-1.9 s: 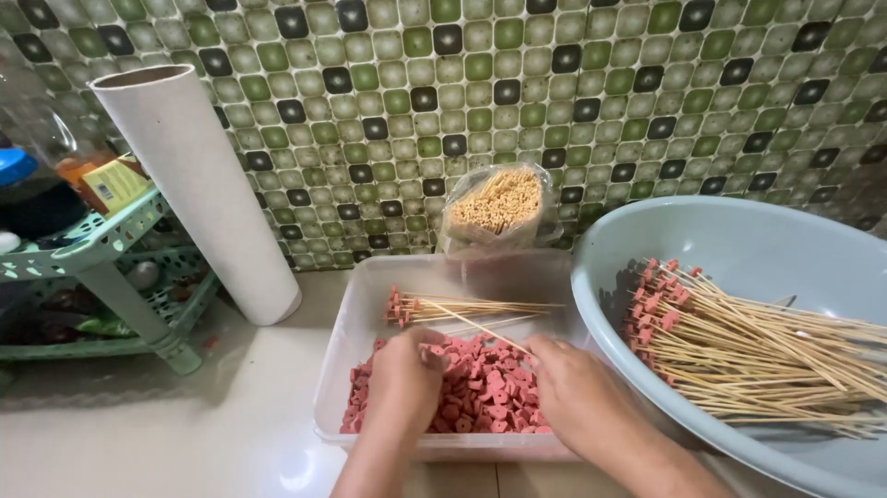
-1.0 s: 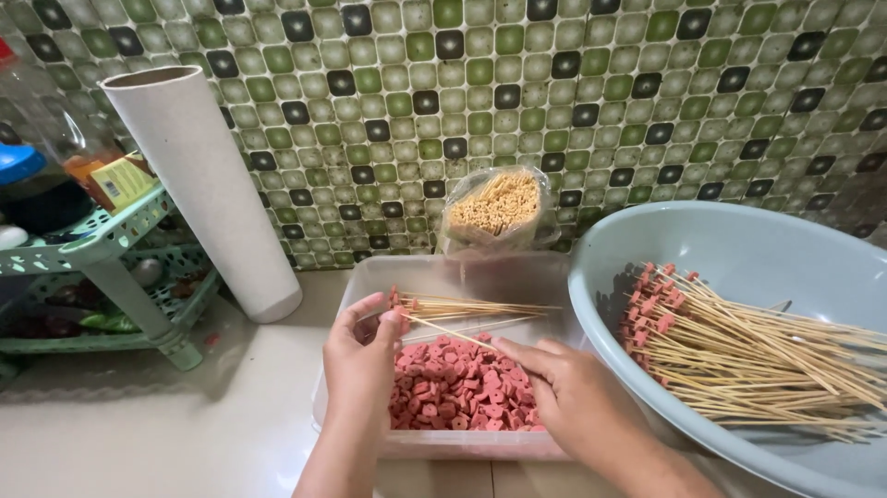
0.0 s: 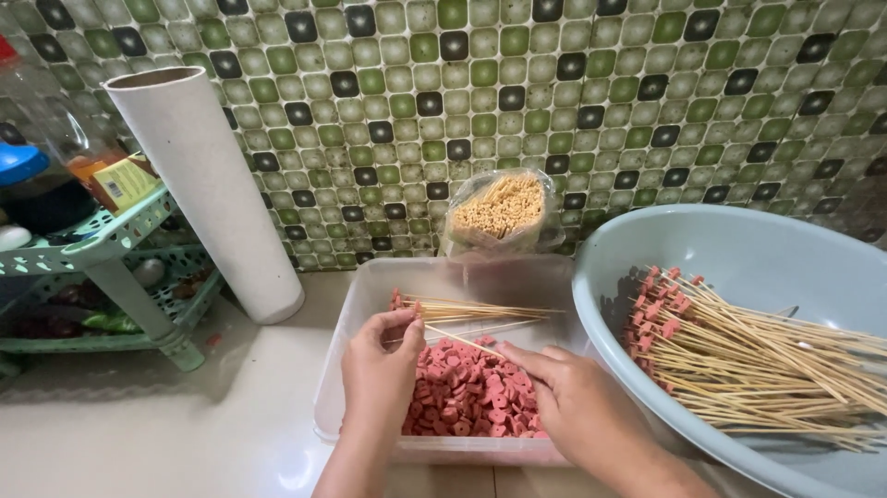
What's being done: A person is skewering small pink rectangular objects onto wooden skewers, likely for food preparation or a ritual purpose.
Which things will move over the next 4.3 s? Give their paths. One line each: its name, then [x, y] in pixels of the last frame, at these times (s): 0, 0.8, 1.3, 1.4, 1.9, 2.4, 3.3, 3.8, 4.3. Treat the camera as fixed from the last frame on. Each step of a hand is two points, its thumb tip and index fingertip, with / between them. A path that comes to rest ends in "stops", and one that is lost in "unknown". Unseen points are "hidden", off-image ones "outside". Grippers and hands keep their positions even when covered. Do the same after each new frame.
wooden skewer: [471, 344] [464, 302] hidden hidden hidden hidden hidden hidden hidden
wooden skewer: hidden hidden hidden hidden hidden hidden [520, 202] [550, 248] [535, 324]
small pink piece: [414, 321] [403, 301] hidden hidden hidden hidden hidden hidden hidden
left hand: [417, 323]/[418, 317] [441, 380]/[439, 373] [431, 385]/[444, 372] [433, 384]/[442, 371] [438, 379]/[444, 377] [453, 373]/[445, 374] [452, 355]/[441, 337] [541, 316]/[490, 263] [500, 354]/[494, 368]
right hand: [541, 381]/[495, 341] [521, 317]/[489, 321] [490, 283]/[481, 297] [502, 255]/[499, 281] [512, 227]/[512, 236] [518, 230]/[515, 237] [563, 132]/[567, 134] [628, 113]/[653, 119] [595, 276]/[568, 257]

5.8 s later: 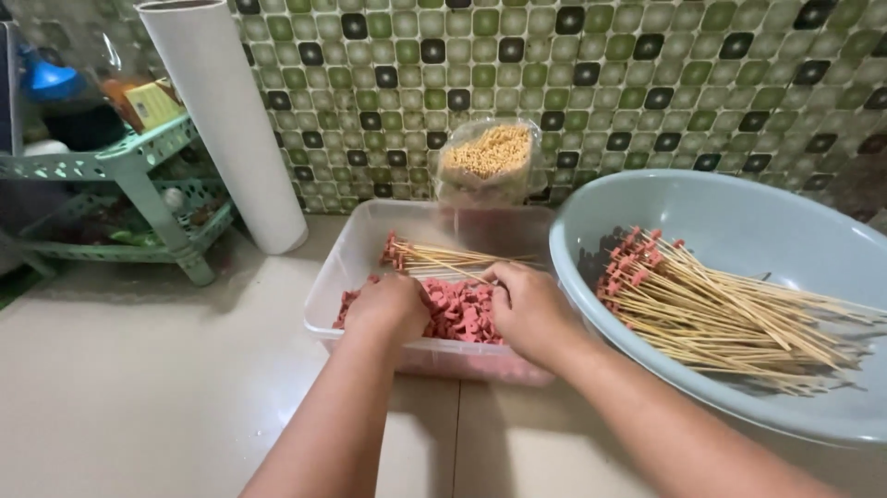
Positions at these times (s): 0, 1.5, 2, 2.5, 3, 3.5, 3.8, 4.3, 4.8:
wooden skewer: [468, 274] [456, 291] [457, 294] [456, 293] [446, 280] stops
left hand: [409, 313]/[423, 317] [403, 309]/[397, 302] [395, 303]/[399, 300] [394, 303]/[409, 294] [396, 292]/[389, 271] [394, 268]/[383, 252] [393, 268]/[385, 253] [387, 268]/[375, 251] [384, 270]/[373, 247]
right hand: [500, 290]/[482, 285] [495, 307]/[480, 305] [493, 306]/[482, 305] [495, 308]/[481, 308] [504, 297]/[482, 296] [497, 299]/[476, 295] [497, 298]/[477, 294] [496, 301]/[476, 300] [496, 303]/[476, 301]

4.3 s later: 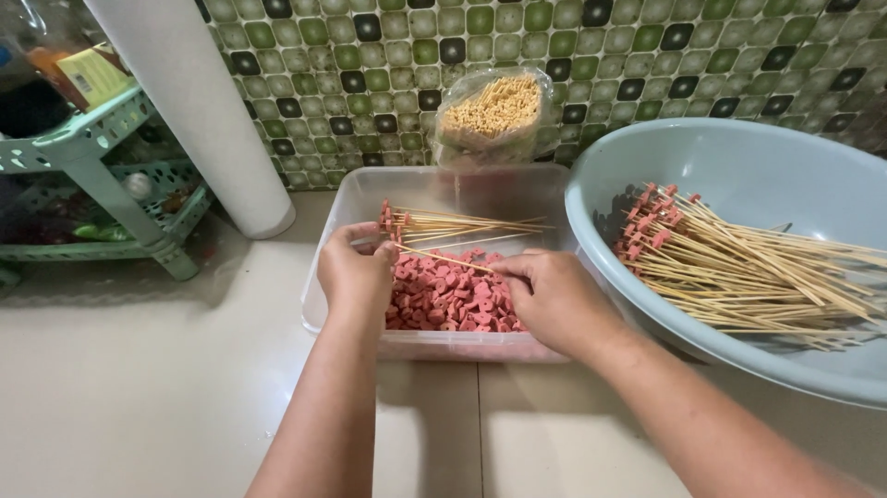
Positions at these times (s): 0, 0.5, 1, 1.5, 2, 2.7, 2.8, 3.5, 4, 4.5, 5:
wooden skewer: [452, 260] [453, 262] [460, 270] [473, 273] [473, 258] [460, 225] hidden hidden hidden hidden hidden
left hand: [389, 248]/[374, 230] [386, 250]/[371, 226] [399, 253]/[386, 232] [434, 274]/[442, 266] [392, 275]/[426, 277] [395, 239]/[408, 229] [405, 204]/[404, 193] [454, 126]/[462, 125] [456, 132]/[458, 135] [453, 134]/[462, 128] [480, 147]/[471, 125]
right hand: [513, 277]/[490, 277] [514, 279]/[491, 278] [514, 281]/[491, 283] [515, 283]/[494, 282] [514, 275]/[500, 266] [505, 281]/[487, 280] [505, 282]/[489, 280] [505, 285]/[493, 291] [502, 281]/[503, 303] stops

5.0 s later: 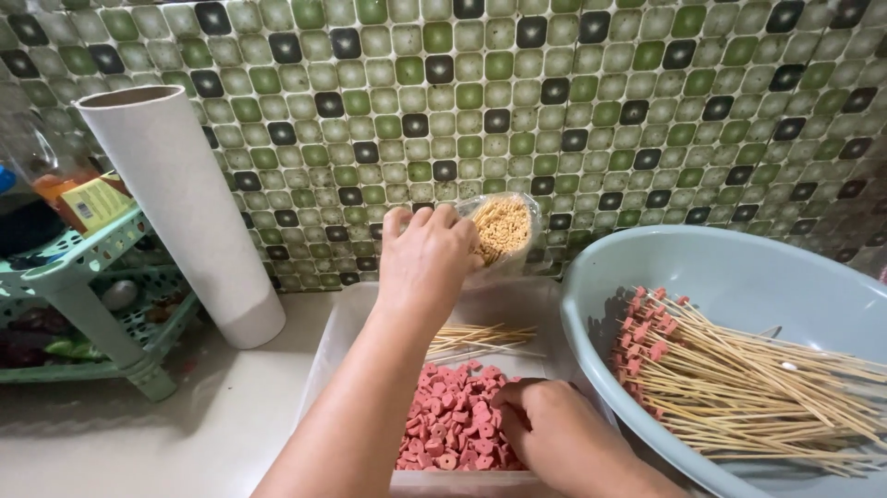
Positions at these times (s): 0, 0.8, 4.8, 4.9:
wooden skewer: hidden hidden [589, 348] [550, 373]
left hand: [476, 264]/[467, 243] [469, 257]/[477, 239] [449, 418]/[421, 423] [459, 406]/[427, 428]
right hand: [504, 412]/[506, 435] [509, 414]/[494, 425] [642, 420]/[616, 424] [604, 452]/[587, 477]

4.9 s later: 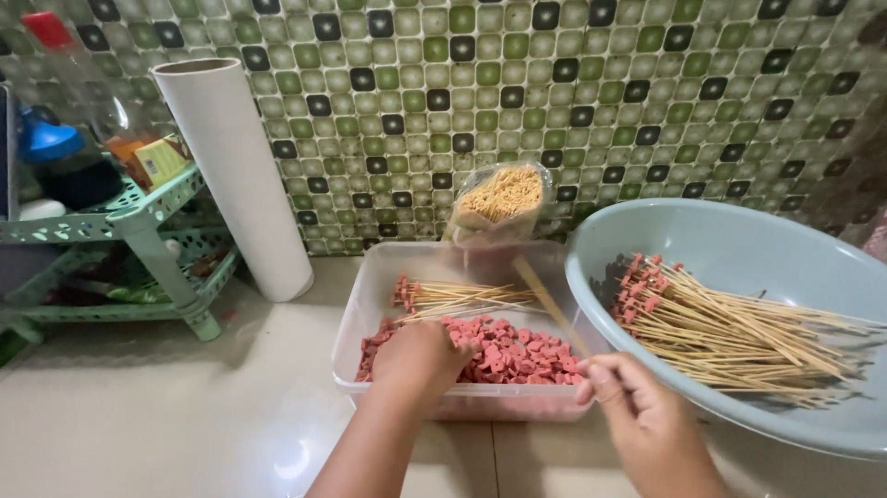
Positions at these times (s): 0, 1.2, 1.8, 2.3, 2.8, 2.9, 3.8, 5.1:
wooden skewer: [553, 311] [577, 338] [568, 334] [503, 328] [482, 325] [479, 326] [469, 335] [477, 335]
left hand: [473, 343]/[445, 364] [478, 348]/[463, 356] [468, 364]/[470, 364] [449, 352]/[461, 347] [440, 344]/[446, 328] [441, 344]/[443, 328] [419, 325]/[421, 312] [424, 309]/[431, 322]
right hand: [597, 373]/[582, 396] [634, 358]/[658, 374] [607, 364]/[639, 371] [545, 348]/[529, 345] [536, 350]/[501, 324] [536, 350]/[501, 325] [534, 358]/[497, 336] [533, 357]/[500, 336]

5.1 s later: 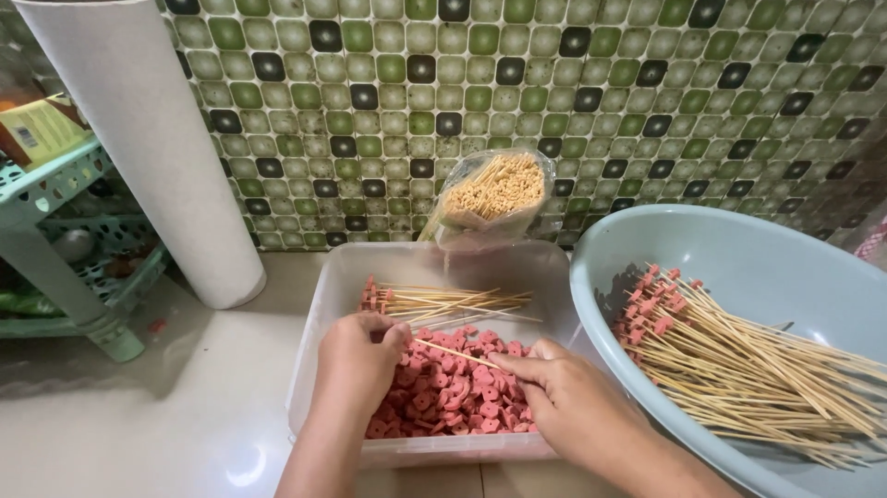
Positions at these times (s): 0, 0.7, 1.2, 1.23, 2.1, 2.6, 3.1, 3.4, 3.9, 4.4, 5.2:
wooden skewer: [464, 356] [472, 363] [440, 301] [439, 300] hidden hidden hidden hidden hidden hidden hidden
wooden skewer: hidden hidden hidden hidden hidden hidden hidden [530, 265] [543, 295] [489, 334] [470, 337]
left hand: [401, 325]/[408, 339] [419, 356]/[437, 362] [373, 295]/[381, 301] [372, 295]/[381, 300] [421, 295]/[398, 294] [485, 204]/[468, 192] [513, 207]/[507, 209] [569, 308]/[577, 305] [581, 373]/[593, 356] [456, 392]/[442, 378] [443, 401]/[440, 397]
right hand: [530, 382]/[489, 355] [527, 381]/[490, 352] [517, 373]/[498, 341] [517, 373]/[499, 341] [516, 378]/[500, 371] [526, 385]/[547, 414] [515, 379]/[513, 390] [548, 304]/[526, 327] [539, 312]/[520, 309] [520, 347]/[497, 341] [515, 365]/[489, 350]

